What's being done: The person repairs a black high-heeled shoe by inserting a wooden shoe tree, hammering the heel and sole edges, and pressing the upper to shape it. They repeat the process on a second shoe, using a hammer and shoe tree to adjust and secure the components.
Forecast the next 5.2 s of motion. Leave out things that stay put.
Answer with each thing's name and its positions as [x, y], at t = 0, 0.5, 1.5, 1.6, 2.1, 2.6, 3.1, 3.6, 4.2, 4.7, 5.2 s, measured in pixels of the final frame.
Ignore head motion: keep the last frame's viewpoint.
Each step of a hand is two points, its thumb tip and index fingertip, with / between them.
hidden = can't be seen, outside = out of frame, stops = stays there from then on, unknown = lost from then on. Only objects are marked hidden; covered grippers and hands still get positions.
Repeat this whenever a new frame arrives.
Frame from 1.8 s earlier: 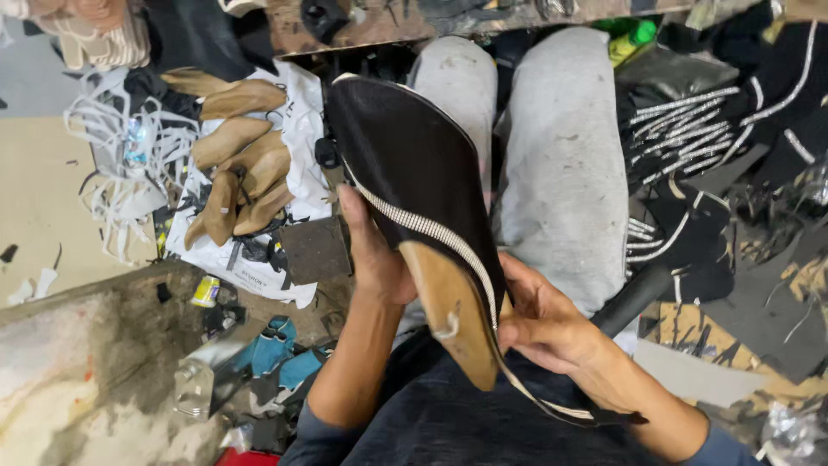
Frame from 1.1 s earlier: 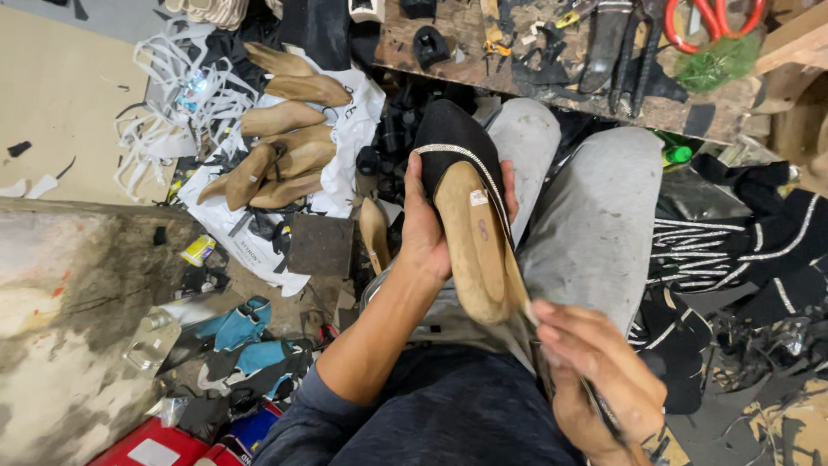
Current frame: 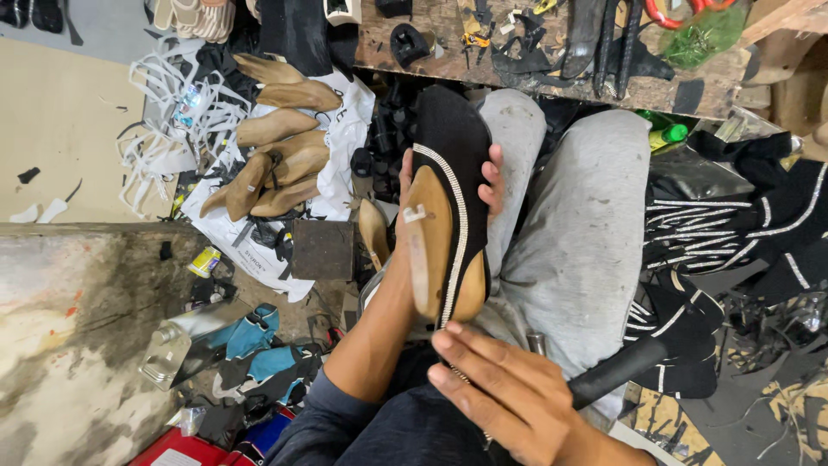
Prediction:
black rhinestone-trimmed shoe on wooden last: [448, 201] [425, 181] [508, 311] [509, 317] [511, 328] [526, 179] [485, 70] [464, 57] [465, 44] [433, 40] [427, 49]
black-handled metal pincers: [616, 41] [616, 41] [616, 41] [616, 41] [616, 41] [616, 41] [616, 41] [614, 28] outside [512, 117] [539, 156]
left hand: [408, 147]/[493, 151] [354, 140]/[459, 124] [497, 279]/[503, 244] [499, 289]/[503, 244] [485, 251]/[492, 258] [511, 257]/[486, 156] [489, 64]/[462, 15] [471, 28]/outside outside outside [392, 0]/outside
right hand: [461, 395]/[447, 362] [547, 304]/[543, 263] [570, 258]/[564, 220] [561, 257]/[565, 236] [571, 256]/[574, 258] [544, 201]/[566, 198] [635, 3]/outside [601, 69]/[628, 33] [652, 54]/[687, 7] [476, 140]/[511, 120] [523, 163]/[527, 166]

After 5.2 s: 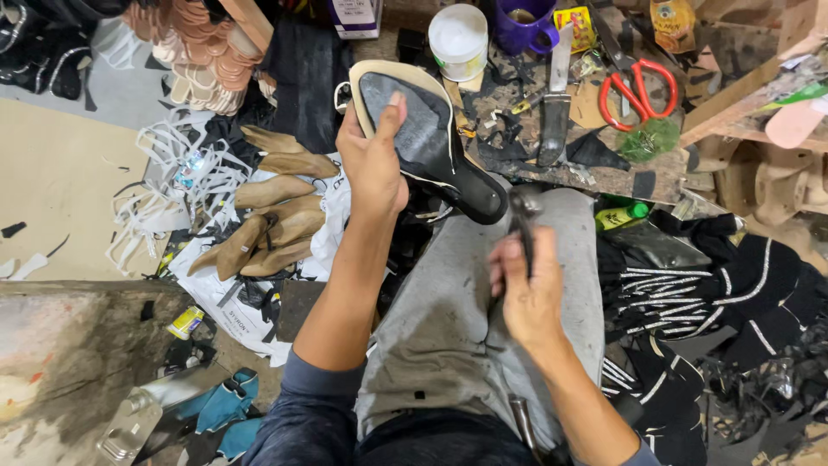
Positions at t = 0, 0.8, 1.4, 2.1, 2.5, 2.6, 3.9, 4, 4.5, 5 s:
black rhinestone-trimmed shoe on wooden last: [424, 140] [464, 160] [517, 226] [534, 257] [519, 207] [513, 195] [512, 235] [515, 272] [515, 299] [500, 290]
black-handled metal pincers: [523, 233] [543, 238] [605, 281] [635, 300] [581, 247] [554, 240] [597, 308] [601, 301] [587, 293] [513, 435]
left hand: [396, 103]/[389, 86] [463, 147]/[452, 104] [540, 243]/[554, 193] [556, 267]/[579, 227] [534, 225]/[556, 163] [526, 218]/[547, 152] [503, 195]/[522, 115] [518, 218]/[536, 155] [525, 277]/[531, 249] [509, 287]/[510, 241]
right hand: [509, 239]/[512, 240] [532, 249]/[523, 256] [594, 314]/[576, 281] [622, 329]/[631, 331] [557, 280]/[580, 255] [537, 275]/[555, 257] [568, 324]/[566, 314] [584, 319]/[586, 316] [577, 307]/[576, 302] [550, 400]/[540, 381]

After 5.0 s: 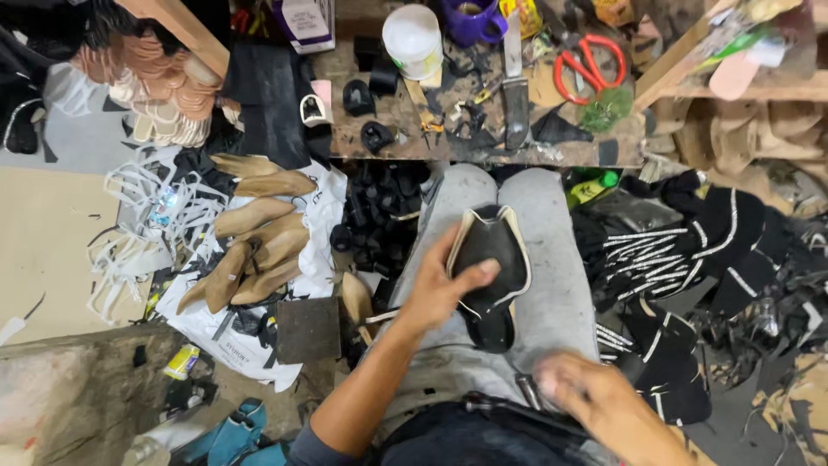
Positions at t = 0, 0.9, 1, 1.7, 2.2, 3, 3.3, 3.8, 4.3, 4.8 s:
black rhinestone-trimmed shoe on wooden last: [489, 272] [454, 210] [436, 182] [528, 204] [514, 211] [534, 206] [543, 206] [537, 163] [481, 194] [501, 213]
black-handled metal pincers: [524, 412] [496, 395] [493, 379] [562, 333] [587, 247] [598, 249] [627, 246] [589, 299] [512, 301] [497, 307]
left hand: [497, 267]/[491, 223] [385, 199]/[490, 191] [376, 197]/[450, 159] [542, 208]/[536, 173] [533, 228]/[543, 191] [568, 199]/[568, 172] [543, 234]/[567, 180] [539, 171]/[512, 108] [441, 233]/[423, 206] [452, 258]/[461, 228]
right hand: [554, 370]/[542, 355] [485, 366]/[495, 326] [482, 390]/[484, 360] [537, 339]/[537, 332] [570, 270]/[579, 257] [568, 265]/[584, 259] [586, 242]/[580, 243] [573, 272]/[564, 264] [502, 308]/[500, 297] [486, 312]/[497, 298]

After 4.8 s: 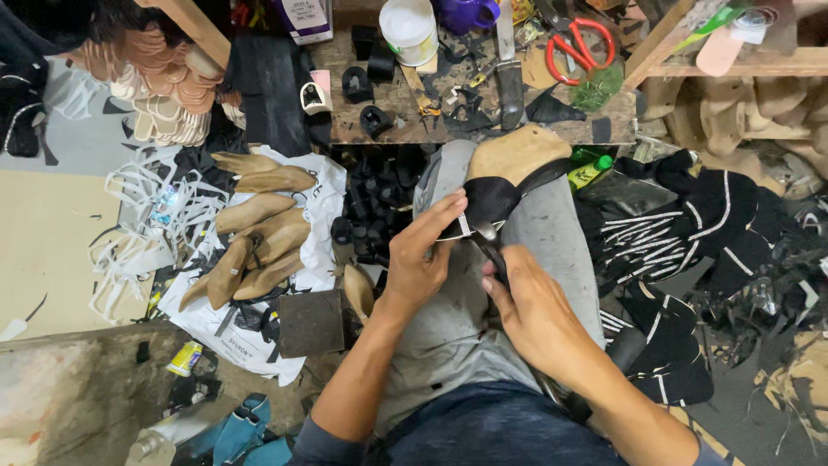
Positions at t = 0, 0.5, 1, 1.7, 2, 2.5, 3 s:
black rhinestone-trimmed shoe on wooden last: [498, 184] [500, 184] [504, 178] [522, 228] [501, 179] [453, 171] [486, 110]
black-handled metal pincers: [497, 261] [484, 246] [506, 240] [505, 335] [505, 335] [473, 315] [598, 278]
left hand: [452, 231]/[460, 199] [461, 234]/[466, 191] [467, 221]/[459, 180] [433, 248]/[467, 229] [419, 196]/[458, 176] [415, 181]/[475, 183] [446, 185]/[374, 95]
right hand: [487, 281]/[497, 267] [480, 267]/[494, 257] [494, 256]/[510, 249] [596, 218]/[599, 199] [538, 253]/[540, 224] [474, 328]/[478, 305] [573, 285]/[570, 282]

